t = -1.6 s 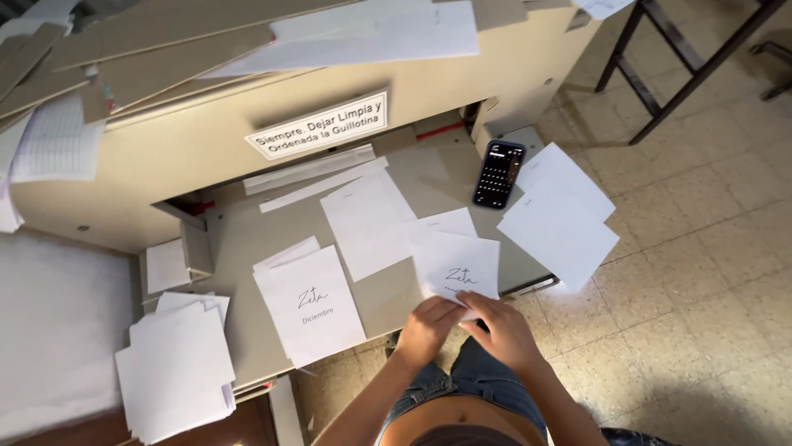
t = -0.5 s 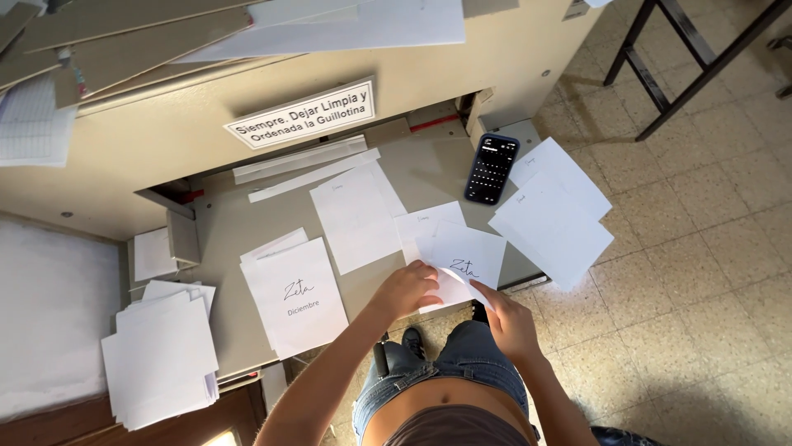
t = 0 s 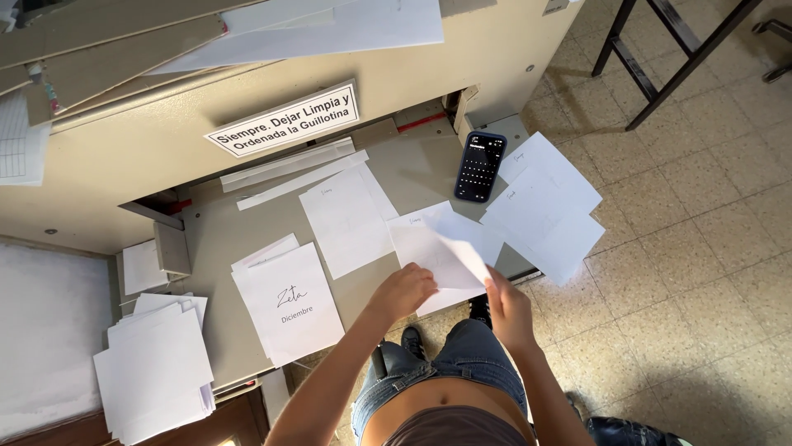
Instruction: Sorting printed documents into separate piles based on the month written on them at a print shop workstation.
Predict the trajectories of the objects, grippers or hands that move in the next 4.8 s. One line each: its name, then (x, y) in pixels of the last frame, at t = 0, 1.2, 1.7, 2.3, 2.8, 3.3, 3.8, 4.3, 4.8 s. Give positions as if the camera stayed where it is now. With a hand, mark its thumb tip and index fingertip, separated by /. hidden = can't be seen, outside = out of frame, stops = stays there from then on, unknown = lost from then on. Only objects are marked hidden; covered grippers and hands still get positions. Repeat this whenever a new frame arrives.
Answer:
bundle of white sheets with Zeta Noviembre cover: (455, 256) (561, 234) (553, 235) (494, 239) (466, 242) (478, 224) (493, 221) (456, 259) (484, 229)
stack of white sheets with weekend day headings: (421, 247) (438, 250) (436, 251) (428, 250) (436, 259) (436, 259) (451, 256) (467, 246) (467, 246)
left hand: (434, 294)/(430, 291) (444, 311)/(435, 290) (446, 312)/(434, 292) (435, 296)/(434, 297) (458, 317)/(454, 307) (451, 313)/(444, 295) (440, 310)/(443, 297) (464, 313)/(466, 310) (438, 301)/(435, 295)
right hand: (490, 284)/(481, 268) (576, 268)/(575, 268) (569, 270)/(567, 271) (503, 289)/(488, 272) (505, 274)/(497, 257) (528, 265)/(519, 248) (533, 264)/(520, 244) (486, 289)/(467, 271) (506, 263)/(501, 250)

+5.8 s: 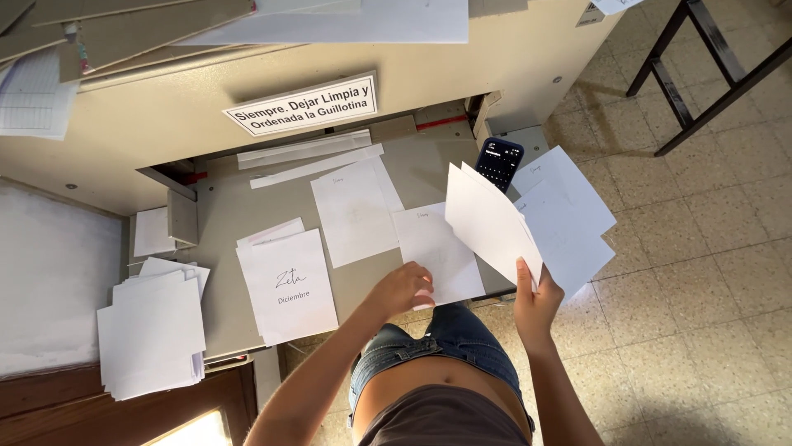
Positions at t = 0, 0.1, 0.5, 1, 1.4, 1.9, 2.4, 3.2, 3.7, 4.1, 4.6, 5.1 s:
bundle of white sheets with Zeta Noviembre cover: (491, 224) (494, 225) (529, 220) (550, 233) (557, 238) (453, 262) (491, 219) (451, 259) (450, 262) (448, 258) (449, 259) (455, 259)
left hand: (434, 304)/(431, 294) (433, 302)/(430, 294) (425, 308)/(419, 307) (433, 329)/(424, 308) (439, 323)/(426, 306) (442, 297)/(433, 304) (429, 319)/(429, 302) (442, 300)/(443, 302) (429, 306)/(424, 314) (420, 321)/(416, 298) (429, 306)/(421, 277) (434, 297)/(436, 293)
right hand: (520, 259)/(516, 274) (523, 259)/(520, 273) (549, 271)/(546, 273) (569, 278)/(571, 279) (576, 282)/(578, 285) (469, 305)/(448, 287) (516, 264)/(511, 245) (460, 304)/(447, 292) (467, 299)/(442, 287) (466, 315)/(441, 290) (487, 308)/(447, 295) (457, 293)/(447, 282)

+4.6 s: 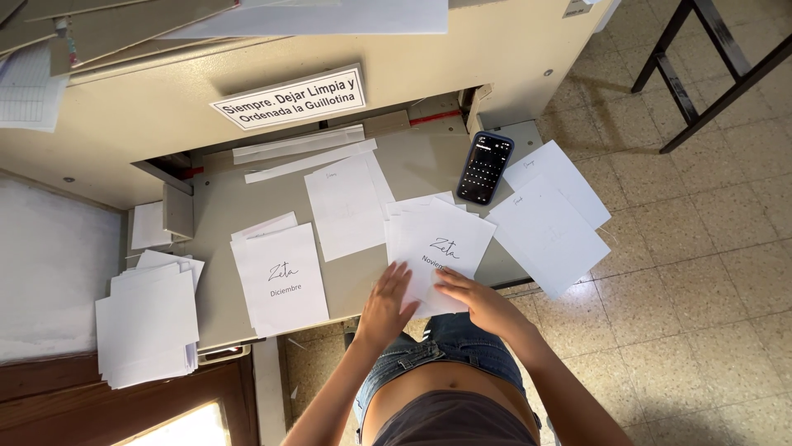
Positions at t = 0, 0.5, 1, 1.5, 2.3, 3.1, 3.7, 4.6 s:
bundle of white sheets with Zeta Noviembre cover: (438, 254) (444, 254) (463, 249) (455, 261) (494, 225) (466, 250) (444, 263) (451, 257)
left hand: (418, 301)/(411, 272) (423, 292)/(425, 288) (427, 319)/(423, 292) (425, 317)/(424, 288) (443, 321)/(442, 287) (422, 297)/(420, 294) (424, 302)/(428, 296) (430, 300)/(433, 298)
right hand: (474, 303)/(435, 289) (446, 288)/(436, 277) (468, 300)/(445, 290) (476, 308)/(462, 289) (518, 278)/(515, 244) (482, 295)/(460, 279) (458, 300)/(436, 274) (454, 302)/(437, 288)

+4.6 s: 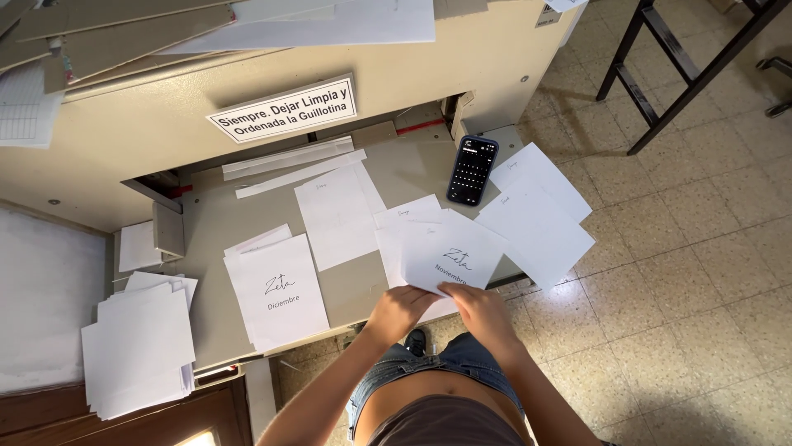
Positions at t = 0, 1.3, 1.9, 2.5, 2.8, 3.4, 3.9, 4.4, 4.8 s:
bundle of white sheets with Zeta Noviembre cover: (450, 256) (471, 222) (450, 258) (452, 257) (461, 241) (478, 228) (467, 232) (504, 210) (467, 239)
stack of white sheets with weekend day headings: (401, 229) (401, 229) (401, 229) (401, 229) (401, 229) (401, 229) (401, 229) (416, 249) (406, 244)
left hand: (433, 300)/(436, 298) (397, 311)/(398, 311) (434, 323)/(434, 313) (437, 316)/(449, 306) (426, 303)/(425, 304) (431, 305)/(429, 285) (427, 311)/(429, 283) (427, 309)/(422, 288) (429, 310)/(423, 287)
right hand: (456, 300)/(439, 288) (504, 245)/(494, 242) (466, 292)/(449, 282) (473, 295)/(459, 276) (478, 289)/(461, 273) (504, 261)/(502, 251) (500, 260)/(496, 260) (543, 261)/(542, 252) (490, 286)/(475, 278)

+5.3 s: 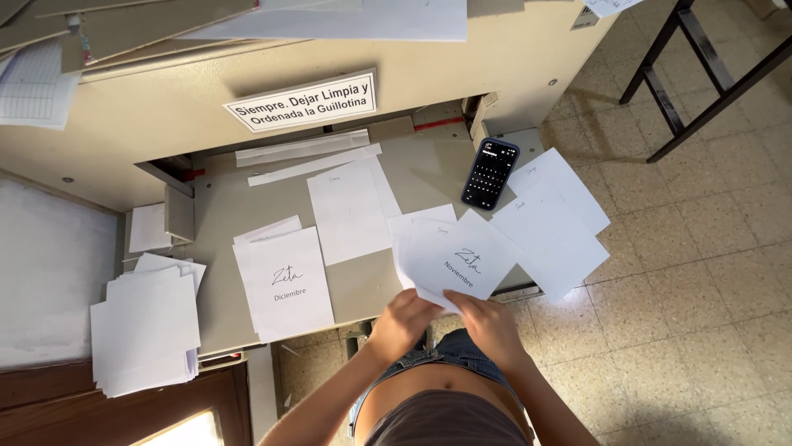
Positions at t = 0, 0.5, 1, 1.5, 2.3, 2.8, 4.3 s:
bundle of white sheets with Zeta Noviembre cover: (458, 260) (481, 239) (459, 262) (465, 264) (453, 262) (470, 241) (495, 232)
left hand: (435, 312)/(441, 311) (434, 314)/(427, 301) (431, 307)/(429, 301) (442, 325)/(447, 315) (423, 296)/(420, 294) (419, 326)/(424, 300) (412, 312)/(418, 305)
right hand: (457, 310)/(448, 292) (511, 275)/(509, 264) (471, 300)/(456, 287) (470, 301)/(452, 287) (463, 303)/(444, 293) (498, 279)/(499, 270) (529, 281)/(532, 276)

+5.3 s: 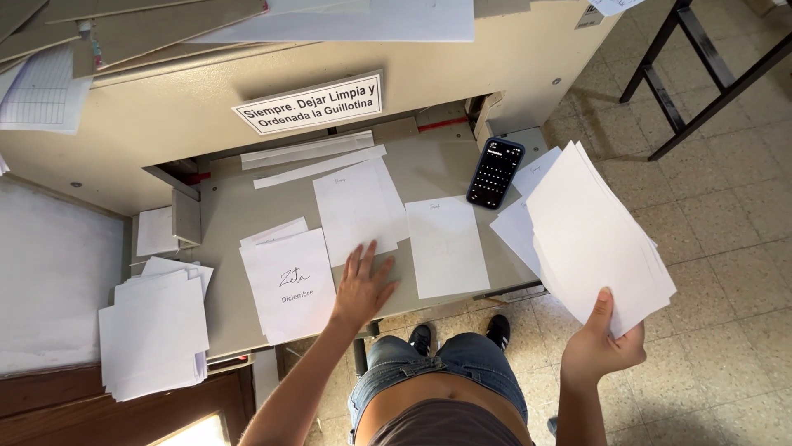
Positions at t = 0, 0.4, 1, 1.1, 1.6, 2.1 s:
bundle of white sheets with Zeta Noviembre cover: (596, 240) (615, 257) (631, 267) (635, 270) (674, 287) (587, 252)
white sheets with small Viernes heading: (360, 209) (360, 203) (349, 201) (348, 202) (345, 197) (452, 273)
left hand: (397, 282)/(390, 256) (387, 264)/(392, 251) (387, 256)/(382, 235) (387, 256)/(381, 234) (376, 244)/(365, 229) (439, 330)/(450, 312)
right hand: (606, 292)/(617, 293) (625, 314)/(628, 321) (635, 324)/(642, 330) (641, 326)/(646, 336) (665, 339)/(661, 355) (575, 354)/(574, 336)

